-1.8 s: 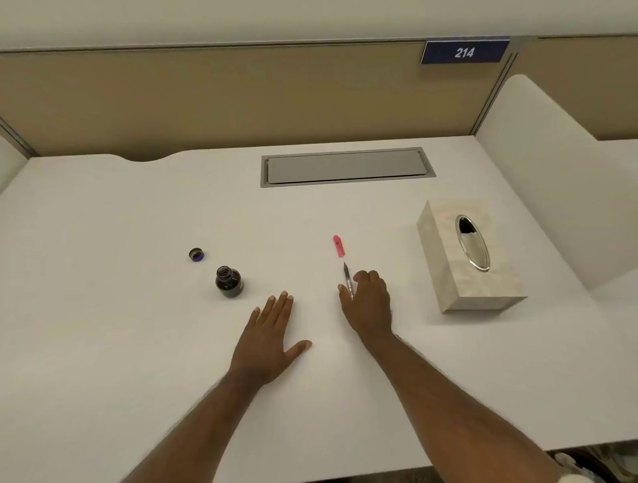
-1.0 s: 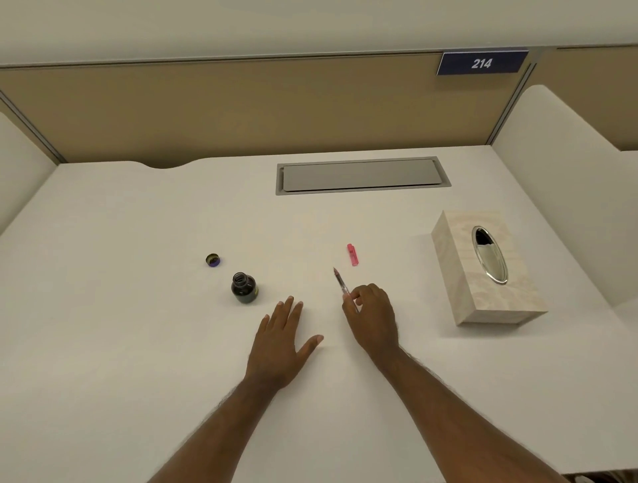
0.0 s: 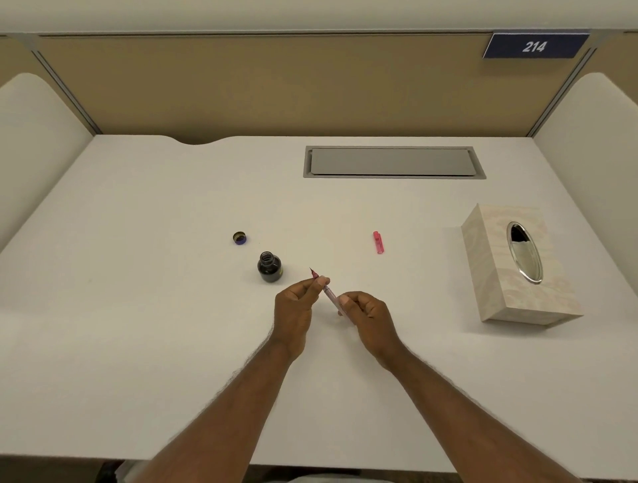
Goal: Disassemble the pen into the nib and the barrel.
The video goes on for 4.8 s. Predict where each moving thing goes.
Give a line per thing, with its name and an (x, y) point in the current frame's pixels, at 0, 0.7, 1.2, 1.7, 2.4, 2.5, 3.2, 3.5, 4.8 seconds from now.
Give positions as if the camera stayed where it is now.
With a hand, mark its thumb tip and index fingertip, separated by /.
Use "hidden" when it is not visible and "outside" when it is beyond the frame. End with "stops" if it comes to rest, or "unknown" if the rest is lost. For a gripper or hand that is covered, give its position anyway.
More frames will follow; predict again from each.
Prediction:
left hand: (324, 281)/(328, 281) (319, 281)/(319, 282) (321, 281)/(320, 282) (320, 280)/(321, 281) (314, 279)/(314, 280) stops
right hand: (345, 299)/(337, 305) (333, 303)/(331, 303) (336, 297)/(334, 300) (340, 293)/(337, 298) (333, 295)/(328, 303) (330, 299)/(329, 302) (324, 299)/(326, 297) (326, 298)/(325, 300) (323, 300)/(323, 302)

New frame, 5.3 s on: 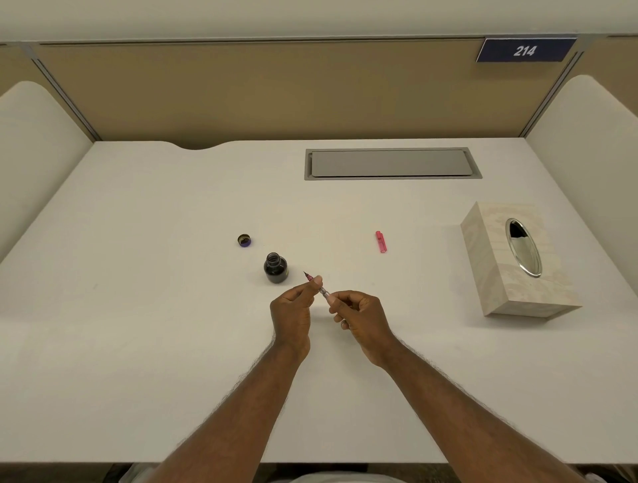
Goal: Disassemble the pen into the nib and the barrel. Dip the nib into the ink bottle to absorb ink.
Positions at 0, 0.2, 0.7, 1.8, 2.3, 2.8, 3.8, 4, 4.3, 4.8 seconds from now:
pen nib section with red-tipped ink converter: (320, 286) (319, 287) (319, 291) (309, 286) (311, 306) (310, 314) (315, 306) (316, 297) (324, 289) (303, 250)
silvery pink pen barrel: (329, 297) (327, 296) (327, 300) (344, 313) (384, 296) (394, 280) (399, 287) stops
left hand: (321, 281)/(320, 281) (321, 283)/(320, 283) (321, 285)/(321, 286) (305, 274)/(305, 278) (303, 291)/(304, 292) (301, 298)/(302, 297) (309, 291)/(309, 289) (312, 285)/(312, 285) (312, 278)/(311, 279) (278, 274)/(267, 259)
right hand: (329, 298)/(327, 299) (327, 296)/(324, 299) (326, 302)/(325, 302) (332, 312)/(335, 313) (374, 293)/(376, 293) (390, 277)/(389, 284) (342, 289)/(348, 285) (322, 309)/(329, 301) (331, 296)/(332, 296) (312, 252)/(311, 252)

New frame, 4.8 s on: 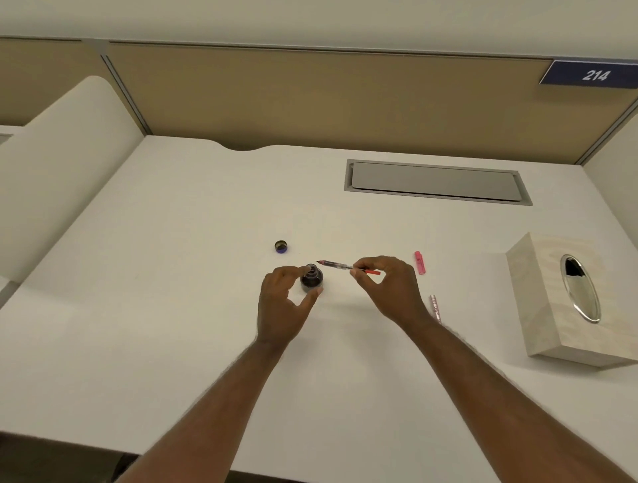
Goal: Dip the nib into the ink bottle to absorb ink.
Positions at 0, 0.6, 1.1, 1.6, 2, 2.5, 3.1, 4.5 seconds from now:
pen nib section with red-tipped ink converter: (346, 267) (330, 263) (320, 262) (318, 263) stops
left hand: (316, 288)/(307, 271) (318, 274)/(314, 261) (320, 268)/(317, 262) (316, 266)/(315, 263) stops
right hand: (355, 270)/(354, 270) (339, 263)/(337, 264) (326, 255)/(326, 257) (321, 254)/(322, 256) (317, 254)/(318, 254) (320, 246)/(330, 252) stops

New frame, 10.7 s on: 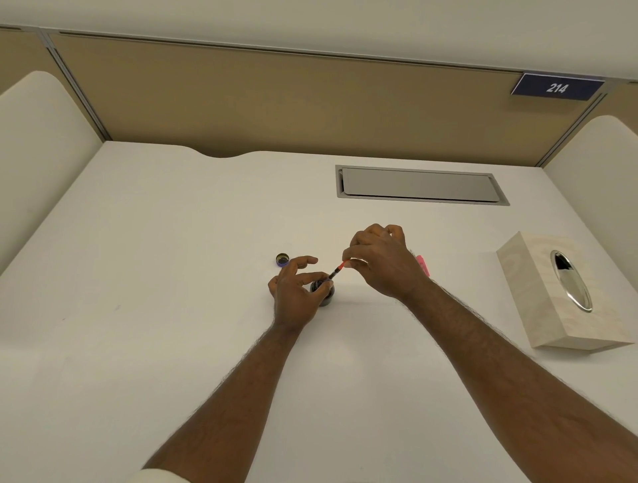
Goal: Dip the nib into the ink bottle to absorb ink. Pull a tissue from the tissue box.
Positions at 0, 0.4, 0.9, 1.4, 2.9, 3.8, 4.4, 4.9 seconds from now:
pen nib section with red-tipped ink converter: (332, 276) (332, 275) (333, 274) (332, 275) (333, 274) (357, 264) (400, 254) (412, 259)
left hand: (330, 281)/(330, 280) (330, 282)/(330, 280) (331, 280)/(332, 266) (326, 282)/(328, 278) (329, 282)/(329, 278) (328, 280)/(316, 260) (392, 260)/(391, 255) (414, 256)/(412, 256)
right hand: (349, 263)/(348, 261) (349, 264)/(342, 258) (348, 265)/(344, 261) (349, 264)/(343, 262) (348, 262)/(347, 263) (384, 252)/(382, 254) (426, 264)/(421, 262) (435, 277)/(425, 278)

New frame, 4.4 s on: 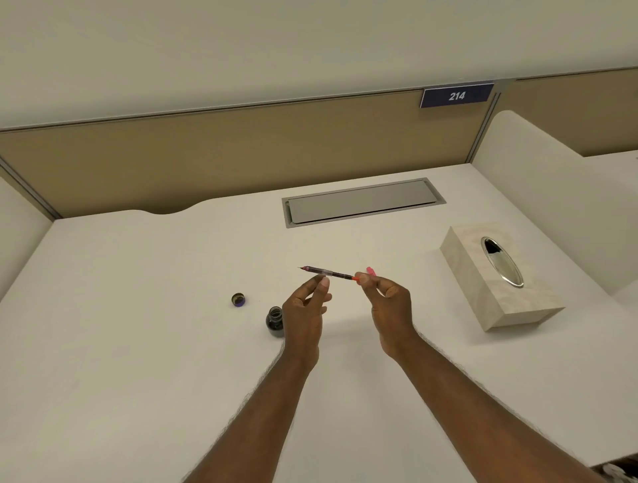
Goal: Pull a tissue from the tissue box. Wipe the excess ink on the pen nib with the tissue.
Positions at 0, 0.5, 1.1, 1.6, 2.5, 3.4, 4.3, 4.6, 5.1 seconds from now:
pen nib section with red-tipped ink converter: (332, 273) (346, 275) (356, 286) (374, 307) (364, 315) (360, 309) (359, 308) (361, 305) (374, 294)
white tissue sheet: hidden hidden hidden (510, 262) (498, 259) (507, 242) (537, 175) (474, 194) (392, 260)
left hand: (324, 280)/(325, 275) (345, 272)/(345, 272) (357, 280)/(352, 283) (376, 299)/(371, 302) (366, 306)/(360, 310) (362, 300)/(356, 305) (360, 299)/(355, 304) (363, 297)/(358, 300) (376, 289)/(371, 290)
right hand: (358, 277)/(353, 276) (370, 287)/(363, 290) (411, 272)/(411, 271) (511, 261)/(512, 253) (511, 256)/(510, 259) (528, 224)/(523, 224) (579, 140)/(573, 143) (503, 168)/(501, 169) (411, 216)/(413, 215)

